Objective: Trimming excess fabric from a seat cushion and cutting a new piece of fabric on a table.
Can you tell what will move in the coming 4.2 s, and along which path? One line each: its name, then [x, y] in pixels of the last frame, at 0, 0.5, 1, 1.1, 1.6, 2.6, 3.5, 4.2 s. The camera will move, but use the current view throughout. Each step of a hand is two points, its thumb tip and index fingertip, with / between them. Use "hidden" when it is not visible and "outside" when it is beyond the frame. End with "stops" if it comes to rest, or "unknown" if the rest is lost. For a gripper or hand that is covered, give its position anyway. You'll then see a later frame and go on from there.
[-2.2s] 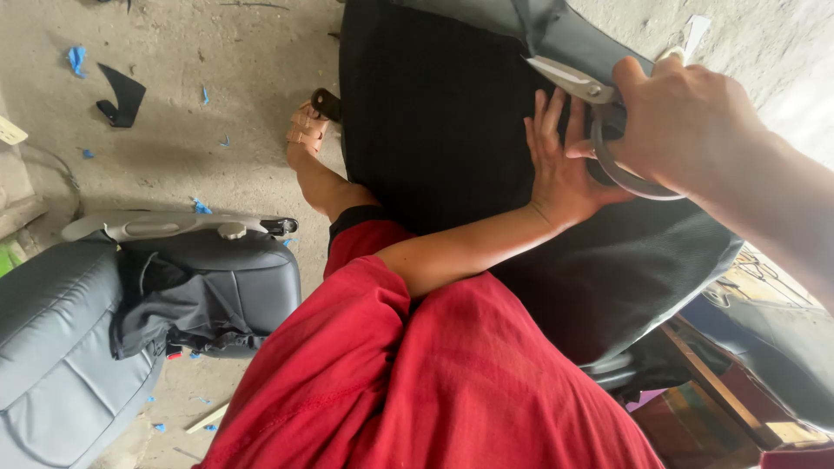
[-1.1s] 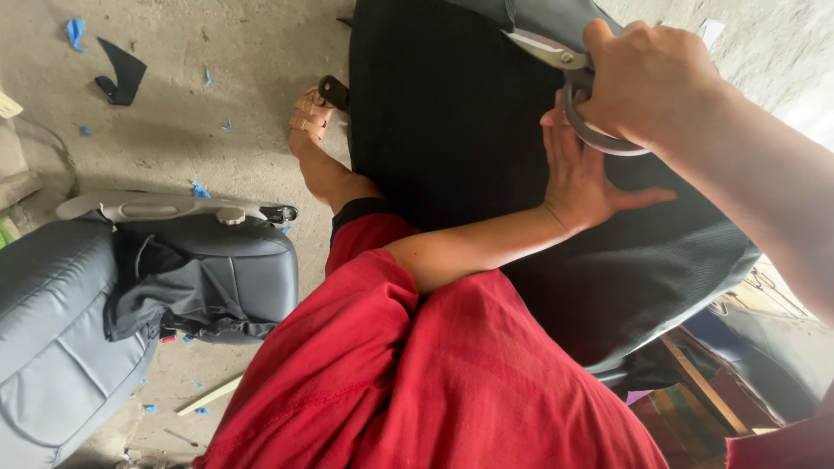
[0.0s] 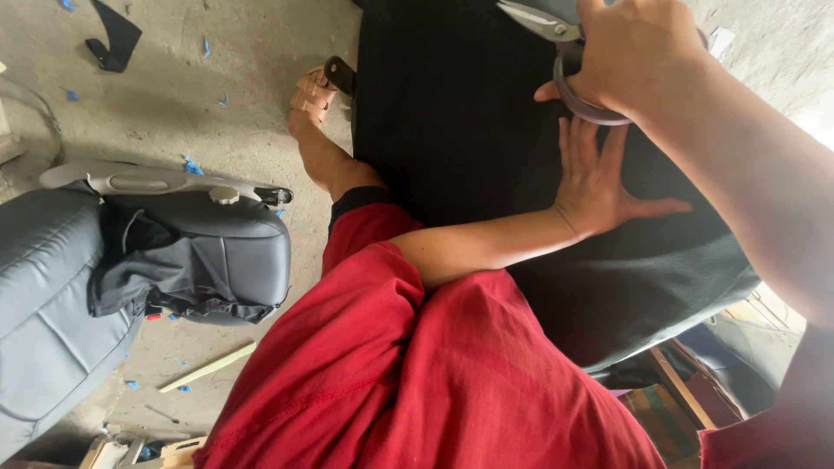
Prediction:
large scissors with maroon handles: [573, 34] [563, 20] outside [794, 213] [785, 243] [745, 321] [753, 300] [719, 304]
black fabric panel: [532, 154] [532, 153] [543, 164] [540, 166] [589, 202] [584, 220] [584, 214] [598, 234]
left hand: [683, 210]/[625, 112] [682, 208]/[621, 106] [682, 205]/[621, 99] [678, 202]/[617, 100] [658, 219]/[630, 127] [672, 305]/[709, 251] [676, 303]/[714, 250] [647, 206]/[640, 138]
right hand: [528, 95]/outside [522, 78]/[593, 35] [769, 241]/[825, 194] [742, 229]/[804, 209] [736, 251]/[793, 239] [692, 338]/[767, 314] [704, 315]/[765, 297] [674, 295]/[724, 306]

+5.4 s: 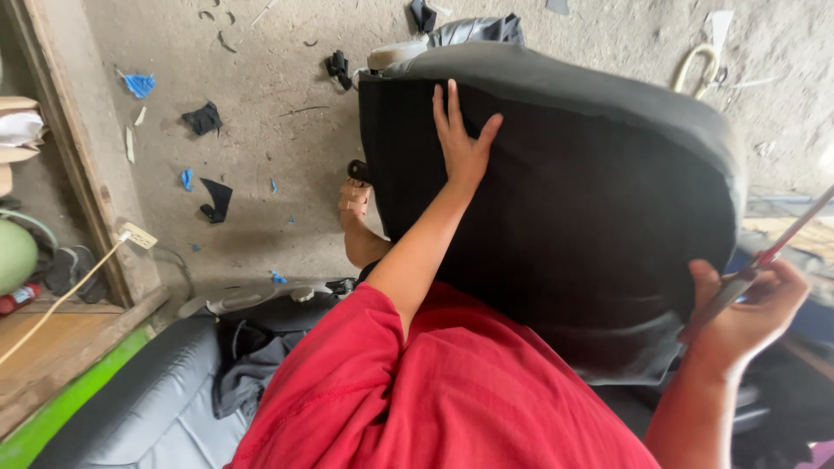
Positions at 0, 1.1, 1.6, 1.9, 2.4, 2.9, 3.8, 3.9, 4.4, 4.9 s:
large scissors with maroon handles: [756, 270] [750, 280] [782, 257] [712, 203] [594, 114] [608, 100] [592, 98] [588, 100] [561, 90] [562, 100]
black fabric panel: [547, 221] [548, 228] [547, 201] [555, 189] [533, 188] [532, 190] [528, 186] stops
left hand: [496, 116]/[451, 82] [471, 113]/[427, 100] [544, 123]/[476, 93] [561, 125]/[478, 91] [553, 124]/[476, 94] [558, 124]/[478, 94] [562, 123]/[477, 94] [562, 124]/[478, 93] [561, 132]/[478, 96] [564, 125]/[480, 97]
right hand: [696, 262]/[768, 265] [698, 267]/[768, 269] [723, 264]/[777, 253] unknown

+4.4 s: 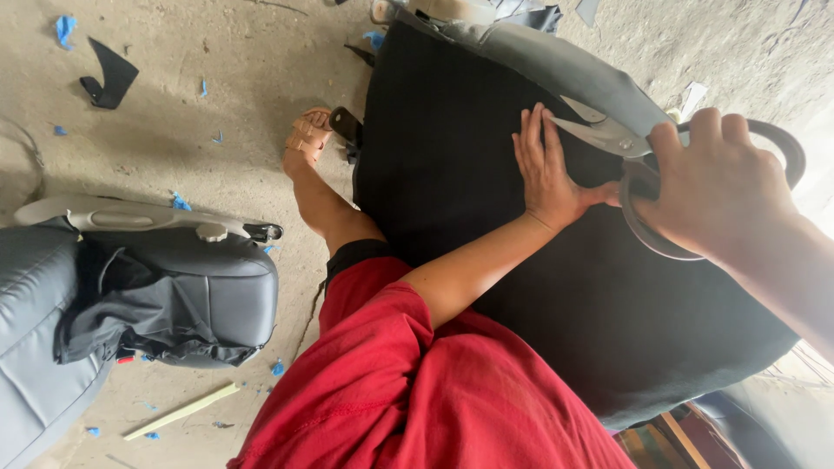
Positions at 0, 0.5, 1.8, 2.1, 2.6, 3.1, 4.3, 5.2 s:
large scissors with maroon handles: [644, 151] [642, 163] [604, 128] [610, 130] [600, 124] [582, 109] [585, 88] [821, 315]
black fabric panel: [558, 234] [555, 232] [549, 223] [550, 222] [549, 220] [547, 218] [548, 215] [584, 243]
left hand: [624, 195]/[544, 113] [624, 186]/[545, 114] [588, 166]/[547, 118] [613, 181]/[548, 119] [619, 195]/[548, 117] [624, 192]/[547, 117] [631, 190]/[550, 114] [623, 184]/[551, 111]
right hand: [614, 190]/[676, 141] [614, 205]/[677, 154] [585, 163]/[631, 109] [596, 164]/[636, 115] [591, 158]/[627, 116] [581, 145]/[610, 104] [567, 123]/[602, 71] [773, 300]/outside

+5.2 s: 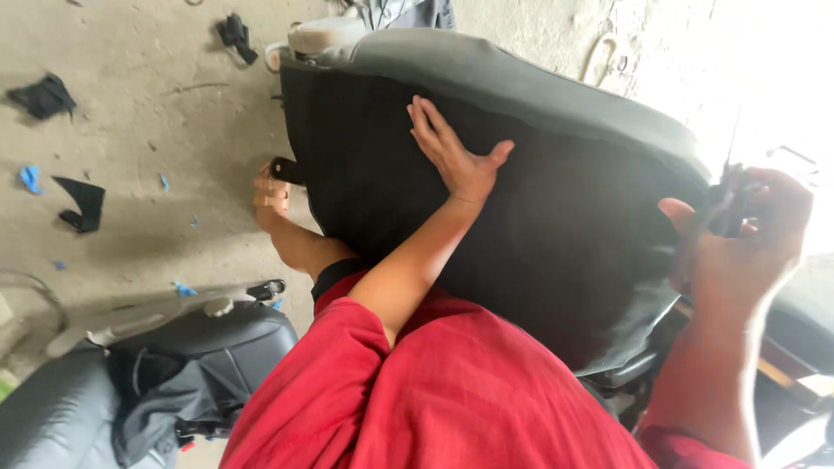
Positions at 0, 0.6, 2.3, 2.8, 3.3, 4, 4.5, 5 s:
large scissors with maroon handles: [719, 202] [736, 187] [609, 310] hidden hidden [532, 362] [550, 392] [615, 375]
black fabric panel: [502, 208] [523, 232] [593, 308] [599, 299] [605, 317] [606, 321] [616, 327] [632, 343]
left hand: [512, 143]/[424, 102] [633, 258]/[639, 235] [620, 351]/[643, 338] [626, 339]/[659, 322] [622, 348]/[660, 322] [617, 338]/[681, 306] [613, 343]/[673, 314] [638, 345]/[673, 337]
right hand: [680, 202]/[748, 204] [685, 192]/[761, 183] [617, 302]/[615, 320] unknown

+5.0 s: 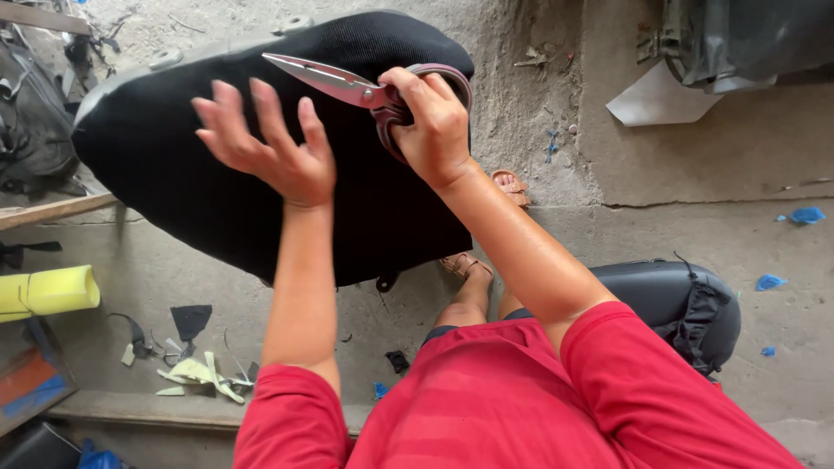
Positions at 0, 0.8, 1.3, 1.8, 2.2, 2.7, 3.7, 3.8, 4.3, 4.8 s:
large scissors with maroon handles: [380, 99] [391, 93] [392, 89] [402, 105] [402, 69] [372, 53] [529, 62] [519, 108] [476, 120] [511, 130]
black fabric panel: [287, 150] [291, 155] [284, 157] [290, 162] [284, 162] [276, 158] [303, 123] [302, 116] [300, 107] [308, 105]
left hand: [309, 106]/[262, 86] [346, 99]/[307, 66] [348, 95]/[305, 58] [356, 109]/[322, 78] [357, 102]/[326, 70] [349, 92]/[319, 59] [400, 108]/[363, 52] [399, 108]/[363, 50] [396, 101]/[367, 44] [398, 107]/[372, 51]
right hand: [400, 110]/[383, 79] [402, 97]/[387, 74] [402, 92]/[393, 73] [406, 111]/[402, 87] [387, 76]/[404, 54] [366, 61]/[374, 32] [499, 85]/[512, 57] [502, 118]/[505, 97] [456, 148]/[474, 103] [492, 151]/[491, 116]

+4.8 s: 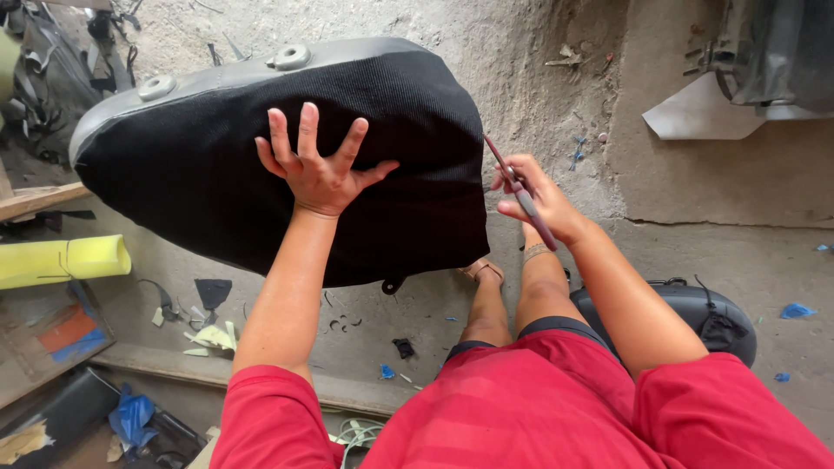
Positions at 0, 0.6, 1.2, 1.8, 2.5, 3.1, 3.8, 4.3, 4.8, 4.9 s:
large scissors with maroon handles: [516, 186] [498, 180] [493, 164] [485, 170] [487, 139] [499, 127] [498, 115] [496, 97] [475, 82] [474, 80]
black fabric panel: [300, 169] [300, 180] [298, 183] [294, 193] [296, 191] [294, 195] [290, 192] [282, 191] stops
left hand: [395, 167]/[366, 120] [394, 174]/[368, 131] [401, 174]/[365, 133] [403, 175]/[368, 136] [406, 178]/[371, 139] stops
right hand: [493, 209]/[497, 167] [478, 202]/[485, 164] [480, 196]/[486, 151] [468, 205]/[487, 142] [472, 184]/[480, 122] [489, 177]/[488, 105] [498, 169]/[488, 98] [496, 152]/[483, 86] [478, 139]/[464, 71] [484, 142]/[464, 68]

